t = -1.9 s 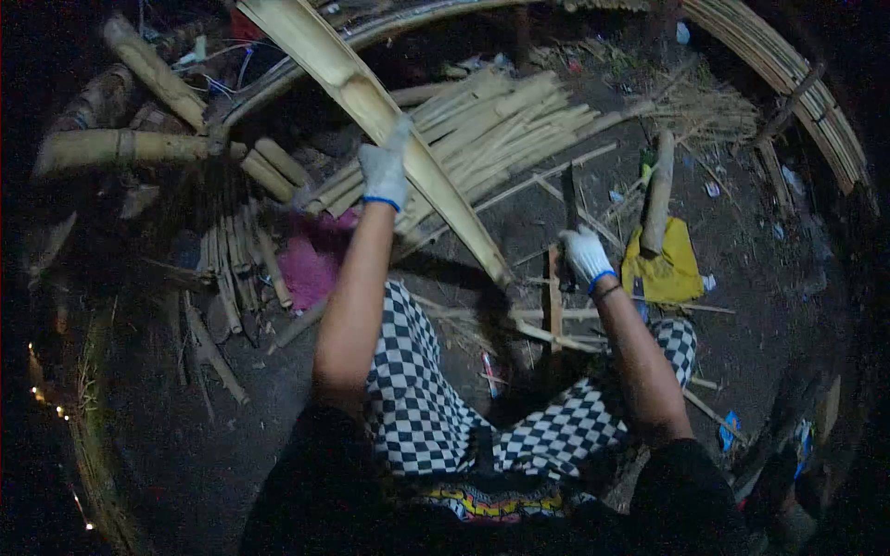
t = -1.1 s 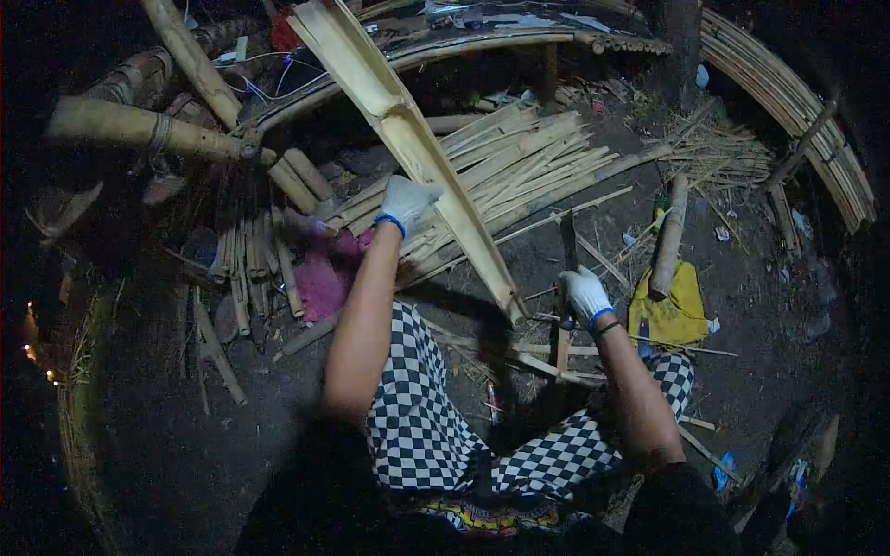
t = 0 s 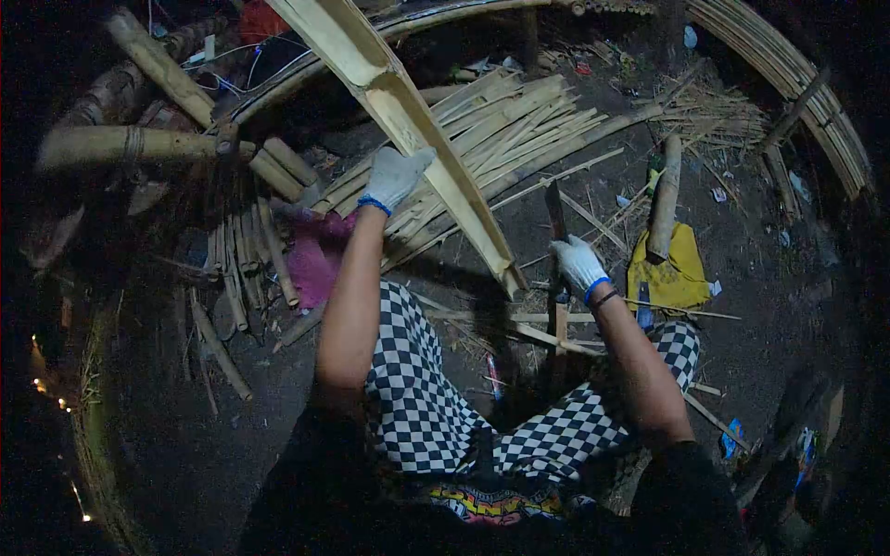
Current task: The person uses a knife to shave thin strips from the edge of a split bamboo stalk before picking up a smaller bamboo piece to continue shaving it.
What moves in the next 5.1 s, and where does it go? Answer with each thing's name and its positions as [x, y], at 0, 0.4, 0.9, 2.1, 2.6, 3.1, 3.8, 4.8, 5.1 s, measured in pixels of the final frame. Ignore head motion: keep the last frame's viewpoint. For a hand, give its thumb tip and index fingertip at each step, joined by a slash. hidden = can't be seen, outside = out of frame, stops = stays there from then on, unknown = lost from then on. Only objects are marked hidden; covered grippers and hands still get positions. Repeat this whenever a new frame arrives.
long dark-bladed knife: [559, 222] [557, 225] [548, 229] [549, 224] [548, 228] [558, 183] hidden outside outside
split half bamboo stalk: [414, 139] [414, 144] [416, 145] [426, 113] [430, 113] [442, 111] [494, 119] [492, 46] [507, 103]
left hand: [432, 152]/[418, 157] [417, 132]/[405, 157] [401, 132]/[408, 149] [438, 149]/[410, 163] [441, 155]/[428, 171] [452, 154]/[438, 174] [481, 174]/[471, 166] [505, 145]/[493, 155] [407, 107]/[357, 90]
right hand: [554, 243]/[554, 248] [552, 247]/[554, 250] [547, 253]/[546, 251] [548, 254]/[548, 252] [545, 254]/[544, 253] [569, 224]/[563, 220] outside unknown

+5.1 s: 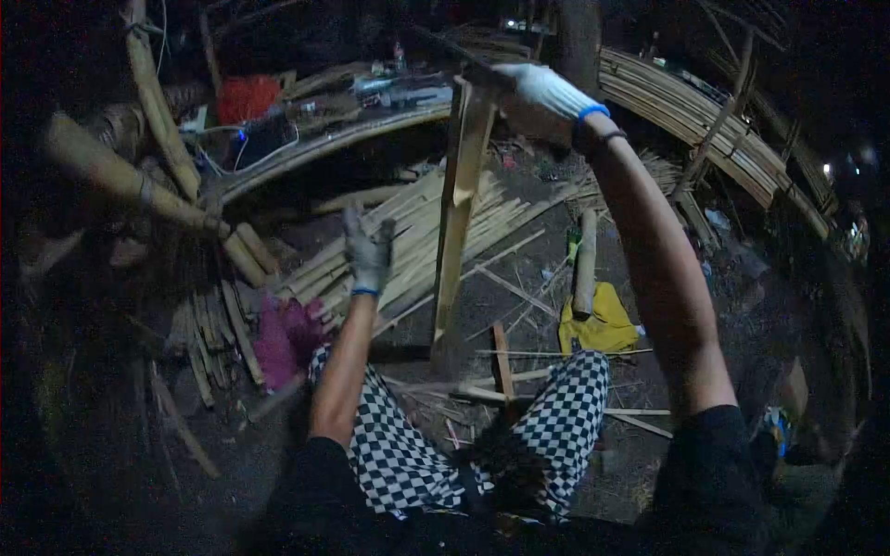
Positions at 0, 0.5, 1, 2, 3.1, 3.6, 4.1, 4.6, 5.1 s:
long dark-bladed knife: [462, 60] [464, 85] [456, 155] [433, 197] [439, 203] [439, 203] [429, 203] [435, 207] [415, 212]
split half bamboo stalk: [458, 215] [456, 243] [448, 220] [429, 241] [431, 242] [431, 246] [424, 242] [431, 244] [413, 239]
left hand: [390, 216]/[351, 199] [422, 60]/[417, 55] [385, 124]/[378, 129] [387, 166]/[367, 177] [383, 176]/[370, 168] [390, 182]/[372, 185] [383, 178]/[361, 184] [391, 176]/[369, 182] [357, 187]/[345, 186]
right hand: [498, 89]/[491, 77] [500, 93]/[492, 94] [473, 151]/[482, 160] [458, 196]/[460, 193] [452, 219]/[461, 215] [452, 218]/[462, 216] [448, 222]/[455, 215] [454, 215]/[454, 209] [430, 199]/[429, 198]

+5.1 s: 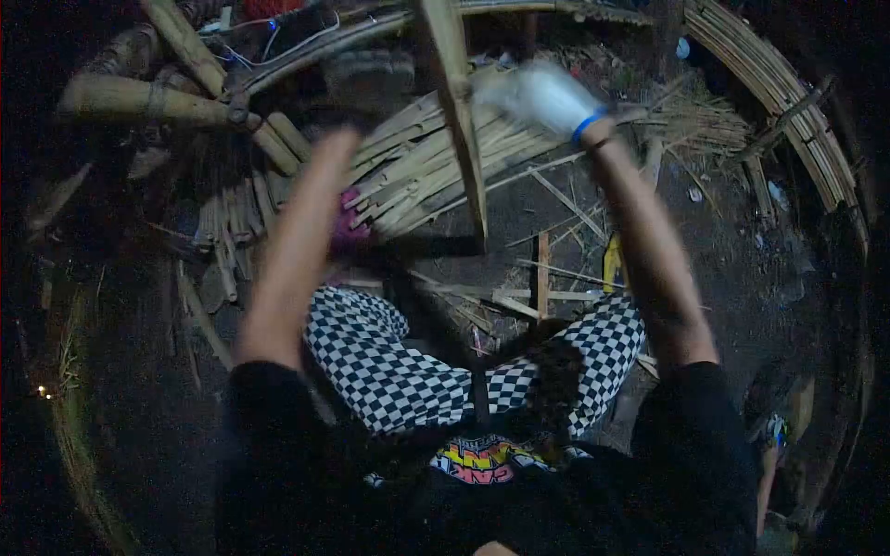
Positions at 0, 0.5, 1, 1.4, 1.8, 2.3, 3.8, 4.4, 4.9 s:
long dark-bladed knife: [466, 86] [473, 70] [511, 91] [507, 92] [495, 82] [490, 80] [451, 175] [429, 179] [457, 159]
split half bamboo stalk: [460, 118] [459, 119] [506, 127] [498, 124] [489, 125] [481, 122] [472, 141] [414, 145] [449, 137]
left hand: [394, 54]/[379, 54] [411, 65]/[386, 69] [465, 98]/[453, 64] [454, 99]/[429, 82] [444, 82]/[430, 69] [425, 76]/[410, 74] [414, 184]/[405, 178] [388, 76]/[364, 109] [427, 51]/[401, 79]
right hand: [487, 69]/[486, 71] [488, 91]/[506, 102] [538, 113]/[556, 126] [530, 111]/[554, 123] [526, 103]/[537, 95] [517, 100]/[528, 93] [487, 190]/[501, 185] [435, 204]/[452, 221] [462, 176]/[484, 184]

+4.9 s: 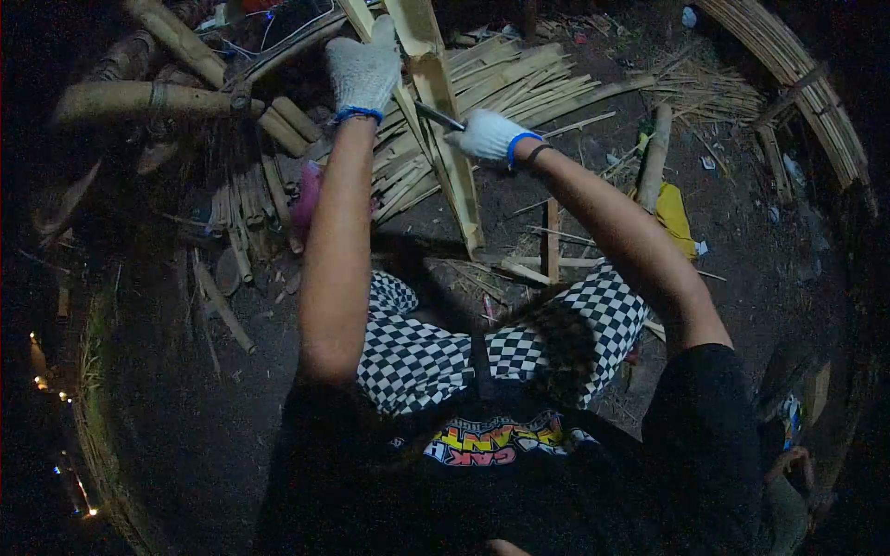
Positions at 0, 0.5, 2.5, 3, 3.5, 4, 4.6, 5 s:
long dark-bladed knife: [442, 120] [467, 178] [473, 199] [471, 212] [459, 187] [456, 165] [463, 209] [465, 205]
split half bamboo stalk: [428, 97] [444, 90] [474, 128] [445, 113] [479, 111] [471, 133] [454, 145] [448, 146]
left hand: [396, 19]/[378, 49] [421, 9]/[406, 40] outside/[443, 18] [426, 15]/[395, 51] [442, 198]/[435, 192] [429, 175]/[425, 176] [431, 206]/[422, 206] [444, 197]/[440, 191]
right hand: [447, 136]/[472, 142] [472, 206]/[481, 203] [490, 218]/[512, 220] [472, 215]/[482, 217] [479, 207]/[485, 211] [478, 173]/[487, 179] [473, 226]/[479, 230] [479, 212]/[484, 217]

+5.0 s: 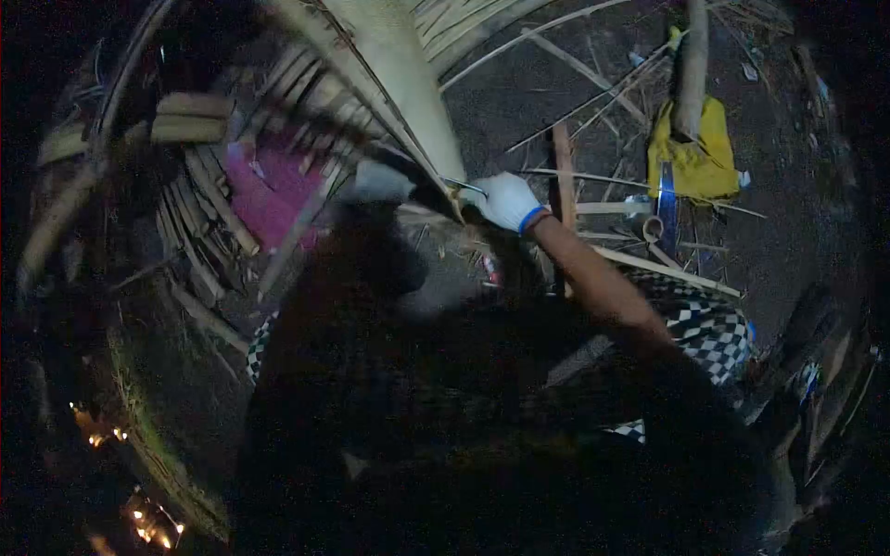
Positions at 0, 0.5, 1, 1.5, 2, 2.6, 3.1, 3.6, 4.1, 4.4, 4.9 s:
long dark-bladed knife: [438, 178] [458, 191] [449, 210] [460, 187] [479, 160] [477, 215] [465, 224] [507, 207] [594, 228] outside hidden
split half bamboo stalk: [387, 83] [321, 75] [280, 82] [368, 60] [402, 96] [341, 97] [266, 147] hidden [129, 156] [85, 230] [114, 227]
narrow bamboo slat: hidden hidden hidden hidden [468, 70] [417, 70] [410, 69] outside [444, 179] stops
left hand: [401, 176]/[392, 164] [411, 167]/[411, 146] [344, 130]/[339, 120] [369, 45]/[361, 83] [427, 67]/[384, 70] [367, 65]/[364, 86] [284, 106]/[297, 110] unknown
right hand: [463, 188]/[471, 184] [468, 192]/[480, 192] [449, 218]/[460, 215] [456, 197]/[467, 201] [500, 174]/[526, 160] [485, 225]/[493, 222] [474, 228]/[486, 233] [529, 226]/[540, 220] [625, 344]/[633, 320] [614, 547]/[615, 474] unknown

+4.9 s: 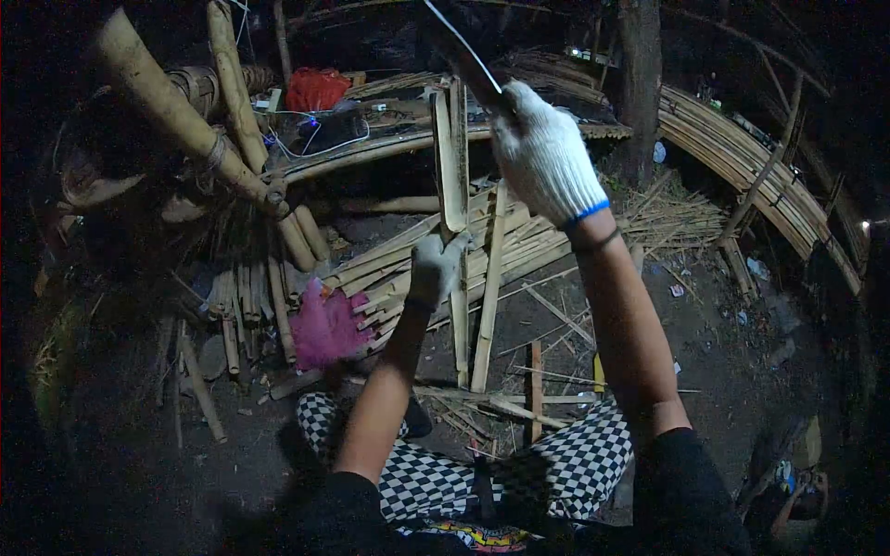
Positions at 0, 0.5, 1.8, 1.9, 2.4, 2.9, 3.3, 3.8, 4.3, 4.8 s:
long dark-bladed knife: [473, 67] [454, 66] [460, 100] [459, 111] [470, 110] [460, 92] [458, 123] [428, 212] [427, 267] [448, 270]
split half bamboo stalk: [455, 236] [462, 238] [458, 223] [453, 226] [460, 230] [454, 213] [449, 214] [431, 236] [416, 253] [433, 253]
left hand: [464, 235]/[461, 247] [472, 235]/[474, 241] [447, 260]/[436, 247] [454, 237]/[447, 227] [456, 233]/[447, 229] [404, 60]/[394, 57] [385, 120]/[371, 131] [372, 176]/[365, 177] [389, 234]/[385, 216] [434, 173]/[411, 188]
right hand: [504, 113]/[504, 105] [490, 101]/[489, 95] [484, 131]/[485, 128] [468, 135]/[474, 146] [490, 142]/[500, 140] [492, 95]/[500, 114] [481, 123]/[483, 135] [463, 197]/[480, 213] [453, 265]/[473, 280] [455, 299]/[462, 299]

